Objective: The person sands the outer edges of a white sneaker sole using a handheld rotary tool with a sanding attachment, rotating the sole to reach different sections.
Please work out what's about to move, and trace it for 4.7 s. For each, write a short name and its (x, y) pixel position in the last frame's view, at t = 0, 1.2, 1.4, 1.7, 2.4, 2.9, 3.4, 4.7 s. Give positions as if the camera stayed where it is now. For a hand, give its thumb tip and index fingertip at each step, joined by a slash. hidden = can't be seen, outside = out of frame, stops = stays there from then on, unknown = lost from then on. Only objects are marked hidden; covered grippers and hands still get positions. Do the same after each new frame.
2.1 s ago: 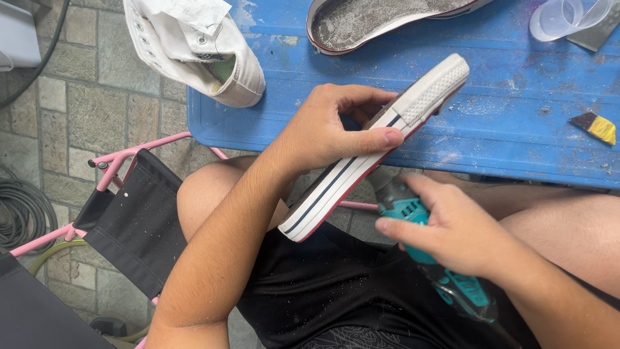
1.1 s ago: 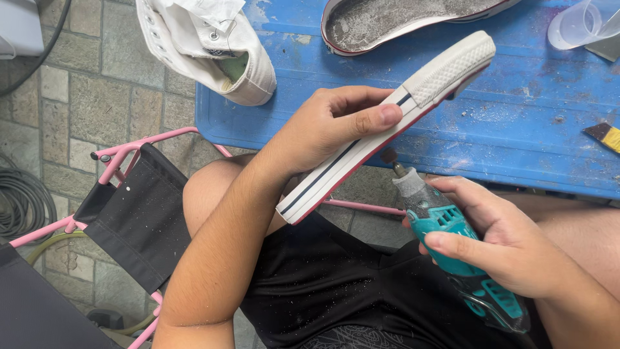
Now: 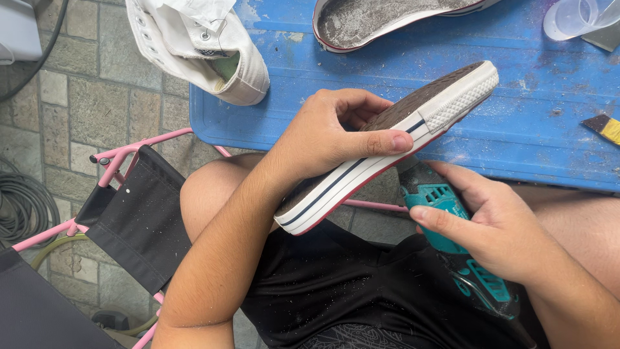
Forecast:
white sneaker sole with navy and red stripes: (386, 145) (384, 143) (383, 144) (385, 141) (388, 120) (387, 117) (386, 117) (379, 109)
teal and black rotary tool: (453, 238) (444, 236) (441, 238) (433, 244) (448, 233) (434, 237) (444, 227) (426, 240)
left hand: (402, 145)/(392, 115) (402, 137)/(392, 115) (402, 138)/(393, 116) (399, 131)/(394, 108) (407, 112)/(412, 96) (407, 110)/(407, 95) (406, 108)/(405, 95) (388, 103)/(397, 101)
right hand: (414, 217)/(408, 171) (407, 216)/(405, 169) (403, 219)/(400, 171) (400, 230)/(396, 179) (418, 221)/(416, 173) (401, 223)/(403, 174) (414, 214)/(416, 168) (396, 226)/(401, 180)

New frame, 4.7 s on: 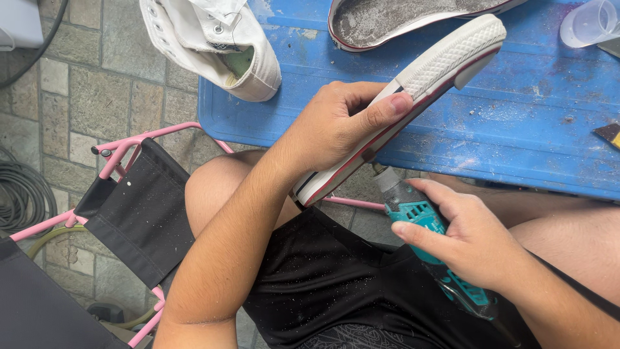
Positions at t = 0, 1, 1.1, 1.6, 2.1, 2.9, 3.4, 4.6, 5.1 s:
teal and black rotary tool: (433, 242) (445, 235) (446, 233) (448, 230) (441, 232) (450, 233) (436, 244) (439, 239) (434, 244)
left hand: (404, 104)/(410, 102) (400, 102)/(407, 103) (402, 102)/(408, 101) (399, 99)/(407, 103) (391, 95)/(399, 115) (396, 94)/(401, 116) (400, 99)/(404, 113) (395, 97)/(402, 114) (394, 95)/(400, 115)
right hand: (403, 228)/(408, 182) (407, 223)/(414, 177) (409, 220)/(416, 174) (415, 218)/(418, 171) (407, 221)/(411, 173) (417, 222)/(417, 175) (402, 230)/(409, 184) (406, 225)/(414, 177) (403, 230)/(408, 182)

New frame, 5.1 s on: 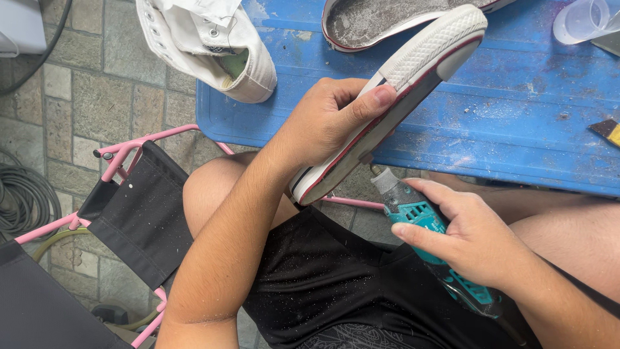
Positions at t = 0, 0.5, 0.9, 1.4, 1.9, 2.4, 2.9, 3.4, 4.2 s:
teal and black rotary tool: (433, 242) (431, 238) (438, 231) (428, 240) (420, 246) (433, 238) (437, 233) (442, 229) (433, 243)
left hand: (389, 95)/(396, 114) (400, 105)/(407, 102) (398, 103)/(405, 112) (399, 102)/(406, 105) (398, 101)/(406, 101) (399, 101)/(406, 107) (405, 105)/(411, 99) (405, 102)/(410, 107) (391, 96)/(401, 106)
right hand: (401, 229)/(406, 181) (395, 225)/(403, 177) (400, 217)/(409, 172) (394, 226)/(401, 177) (384, 232)/(392, 183) (397, 226)/(401, 175) (401, 218)/(409, 171) (406, 217)/(412, 171) (397, 230)/(400, 183)

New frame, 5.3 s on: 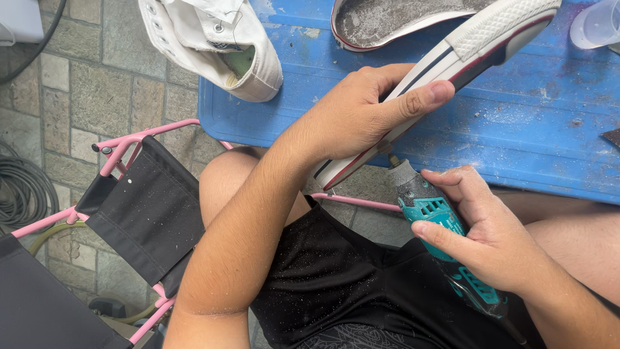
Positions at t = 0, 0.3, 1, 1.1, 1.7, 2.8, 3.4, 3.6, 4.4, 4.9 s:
teal and black rotary tool: (446, 238) (440, 239) (440, 237) (429, 243) (453, 227) (440, 238) (433, 241) (424, 246) (420, 251) (452, 236)
left hand: (454, 92)/(439, 87) (451, 87)/(437, 87) (450, 83)/(437, 90) (450, 81)/(437, 88) (447, 83)/(441, 86) (450, 83)/(440, 85) (450, 84)/(440, 85) (450, 84)/(440, 83) (448, 82)/(438, 83) (448, 80)/(446, 62)
right hand: (421, 228)/(422, 179) (412, 230)/(414, 185) (412, 226)/(417, 181) (401, 233)/(404, 189) (426, 216)/(431, 170) (409, 227)/(412, 182) (399, 230)/(406, 189) (394, 236)/(397, 192) (392, 241)/(392, 195) (425, 225)/(425, 177)

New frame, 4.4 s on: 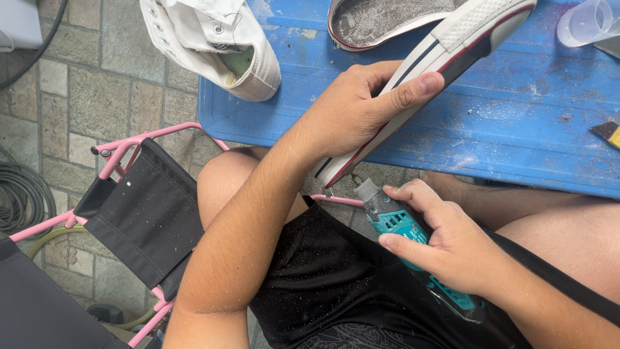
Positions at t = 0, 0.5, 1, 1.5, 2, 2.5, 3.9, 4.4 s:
white sneaker sole with navy and red stripes: (420, 83) (417, 76) (420, 76) (419, 75) (418, 74) (417, 74) (416, 70) (411, 70)
teal and black rotary tool: (417, 249) (447, 234) (441, 237) (447, 232) (444, 233) (441, 234) (434, 239) (428, 240)
left hand: (441, 81)/(432, 83) (441, 79)/(439, 63) (443, 81)/(439, 61) (442, 79)/(438, 65) (440, 78)/(438, 64) (438, 78)/(436, 66) (424, 97)/(428, 53) (418, 99)/(422, 53)
right hand: (389, 239)/(389, 194) (421, 224)/(421, 176) (410, 226)/(411, 185) (415, 222)/(416, 176) (412, 223)/(412, 180) (409, 225)/(409, 180) (402, 229)/(403, 185) (397, 229)/(397, 187)

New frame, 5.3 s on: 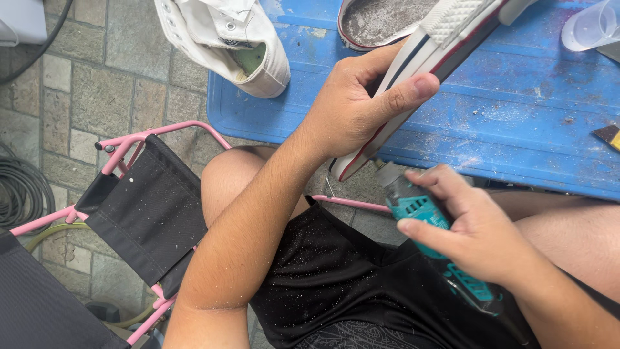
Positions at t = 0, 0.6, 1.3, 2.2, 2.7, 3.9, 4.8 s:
white sneaker sole with navy and red stripes: (419, 66) (427, 67) (425, 64) (424, 65) (431, 65) (466, 84) (419, 65)
teal and black rotary tool: (436, 238) (441, 238) (452, 236) (444, 241) (477, 220) (458, 232) (451, 233)
left hand: (432, 89)/(436, 50) (434, 94)/(438, 52) (430, 91)/(436, 51) (431, 91)/(438, 58) (436, 95)/(447, 77) (381, 164)/(425, 52) (372, 147)/(401, 68)
right hand: (408, 224)/(409, 179) (411, 228)/(409, 185) (418, 226)/(417, 182) (418, 228)/(414, 184) (454, 210)/(458, 162) (432, 226)/(433, 172) (422, 224)/(422, 178)

